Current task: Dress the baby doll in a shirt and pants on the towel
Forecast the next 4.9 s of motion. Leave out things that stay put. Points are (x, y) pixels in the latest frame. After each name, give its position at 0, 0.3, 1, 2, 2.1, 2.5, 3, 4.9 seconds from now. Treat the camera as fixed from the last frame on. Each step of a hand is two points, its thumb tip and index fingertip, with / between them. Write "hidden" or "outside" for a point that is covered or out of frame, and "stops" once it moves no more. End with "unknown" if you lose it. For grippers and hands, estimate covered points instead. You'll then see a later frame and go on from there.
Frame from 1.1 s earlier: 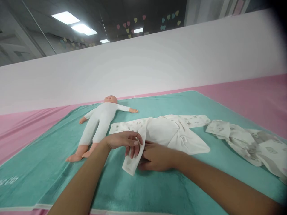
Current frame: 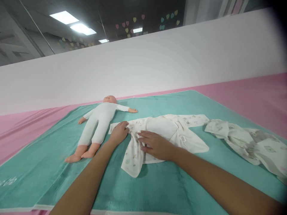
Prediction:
baby doll: (104, 113) (104, 113) (104, 113) (104, 113) (104, 113) (104, 113) (104, 113) (97, 108)
left hand: (126, 128)/(129, 125) (130, 130)/(125, 134) (129, 145)/(124, 148) (126, 126)/(126, 122) (127, 126)/(128, 121) (153, 141)/(153, 129) (152, 140)/(153, 131) (80, 117)/(90, 114)
right hand: (143, 148)/(137, 141) (143, 147)/(137, 142) (143, 147)/(138, 137) (144, 146)/(139, 137) (145, 144)/(141, 135) (163, 125)/(161, 122) (178, 117)/(183, 123) (111, 102)/(111, 107)

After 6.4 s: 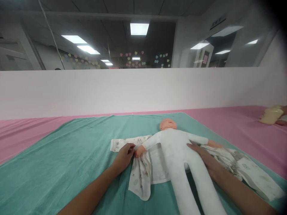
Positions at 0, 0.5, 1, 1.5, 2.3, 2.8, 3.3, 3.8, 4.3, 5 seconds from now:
baby doll: (177, 148) (176, 147) (175, 150) (179, 147) (177, 148) (170, 151) (170, 149) (163, 146) (161, 147) (159, 147)
white printed baby shirt: (152, 160) (151, 161) (153, 165) (156, 162) (160, 160) (153, 160) (148, 158) (141, 159) (135, 158) (134, 150)
left hand: (133, 150)/(137, 147) (135, 146)/(139, 146) (145, 143)/(144, 146) (141, 139)/(138, 142) (137, 135)/(134, 141) (142, 138)/(142, 141) (151, 141)/(153, 138) (146, 136)/(147, 131) (145, 137)/(147, 130) (119, 149)/(115, 155)
right hand: (187, 145)/(184, 140) (177, 137)/(178, 135) (151, 150)/(150, 144) (152, 145)/(154, 142) (150, 139)/(153, 138) (160, 141)/(158, 135) (178, 140)/(173, 144) (173, 144)/(171, 139) unknown

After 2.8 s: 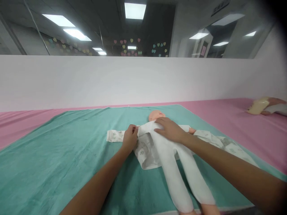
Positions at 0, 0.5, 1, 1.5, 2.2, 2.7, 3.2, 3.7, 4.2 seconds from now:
baby doll: (165, 139) (165, 137) (158, 135) (156, 136) (154, 137) (153, 135) stops
white printed baby shirt: (149, 149) (149, 150) (145, 145) (144, 142) (137, 138) (136, 138) (136, 136) (135, 134) (132, 140)
left hand: (138, 128)/(138, 131) (147, 130)/(149, 128) (142, 125)/(143, 121) (141, 126)/(143, 120) (115, 139)/(111, 145) (109, 136)/(107, 138) (125, 140)/(126, 138) (136, 141)/(137, 136) (113, 131)/(115, 129)
right hand: (156, 130)/(155, 125) (173, 128)/(168, 133) (168, 132)/(167, 128) unknown

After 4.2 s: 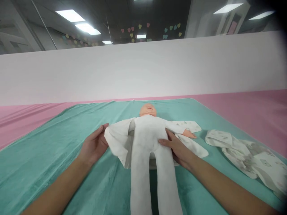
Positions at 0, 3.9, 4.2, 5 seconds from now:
baby doll: (150, 134) hidden (150, 139) (146, 139)
white printed baby shirt: (126, 139) (143, 144) stops
left hand: (105, 128)/(107, 125) (126, 136)/(123, 129) (121, 134)/(123, 127) (122, 130)/(123, 123)

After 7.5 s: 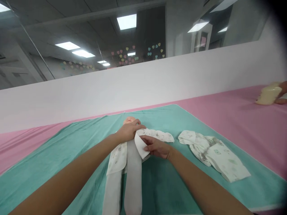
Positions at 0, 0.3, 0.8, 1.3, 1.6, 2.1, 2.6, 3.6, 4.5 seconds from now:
baby doll: (128, 147) (129, 147) (129, 147) (129, 147) (129, 147) (129, 147) (129, 147) (128, 144) (139, 131)
white printed baby shirt: (139, 143) (139, 146) (136, 143) (133, 146) (129, 141) (134, 144) (133, 142) (128, 141) (136, 127)
left hand: (139, 132)/(146, 130) (140, 134)/(142, 136) (136, 124)/(134, 126) (142, 130)/(142, 128) (125, 122)/(126, 121) (131, 130)/(135, 125) (122, 157)/(127, 162) (121, 138)/(122, 136) (132, 132)/(130, 129)
right hand: (145, 151)/(137, 139) (144, 156)/(136, 141) (143, 157)/(134, 144) (142, 154)/(133, 148) (143, 154)/(133, 149) (150, 132)/(147, 131) (142, 146)/(146, 153) (138, 145)/(138, 134) (155, 131)/(155, 132)

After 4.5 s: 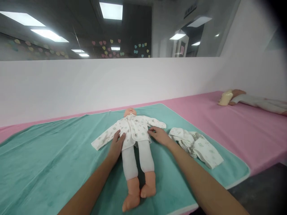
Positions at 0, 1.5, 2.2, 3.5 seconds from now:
white printed baby pants: (197, 146) (147, 167) (145, 168) (117, 185)
left hand: (124, 133)/(120, 130) (130, 157)/(127, 141) (129, 162)/(132, 165) (92, 146)/(90, 154)
right hand: (148, 130)/(147, 131) (133, 143)/(128, 135) (141, 145)/(132, 147) (150, 191)/(139, 185)

